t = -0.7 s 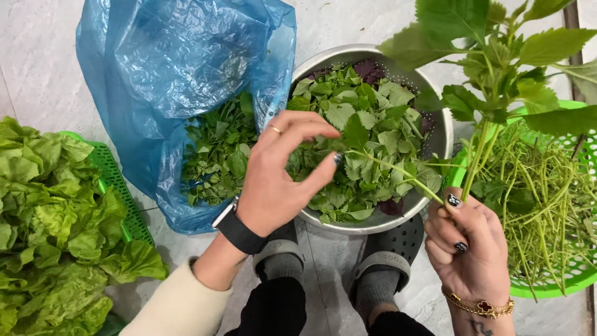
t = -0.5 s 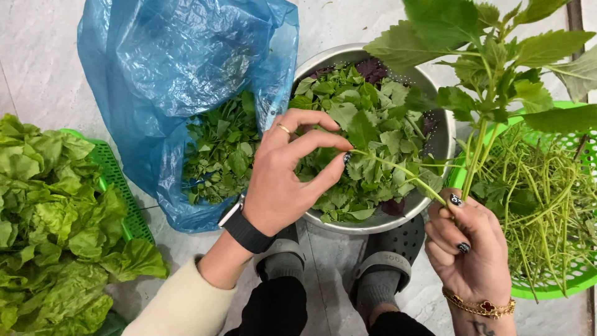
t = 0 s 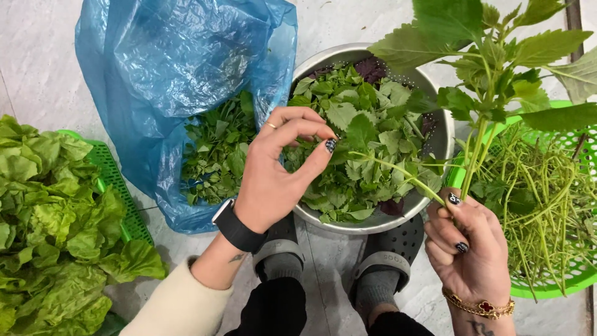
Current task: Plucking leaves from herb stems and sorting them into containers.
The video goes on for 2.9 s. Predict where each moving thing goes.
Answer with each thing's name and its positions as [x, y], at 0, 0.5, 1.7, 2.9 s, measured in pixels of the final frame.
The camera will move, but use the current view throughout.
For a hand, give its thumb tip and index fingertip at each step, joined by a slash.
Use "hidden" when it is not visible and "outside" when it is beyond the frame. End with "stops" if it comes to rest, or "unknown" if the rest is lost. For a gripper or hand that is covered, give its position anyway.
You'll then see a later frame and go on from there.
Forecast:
bunch of leafy green herb stems: [486, 107] [482, 108] [486, 117] [497, 117]
left hand: [328, 148]/[333, 141] [345, 163]/[347, 159] [348, 161]/[350, 155] [352, 173]/[354, 166]

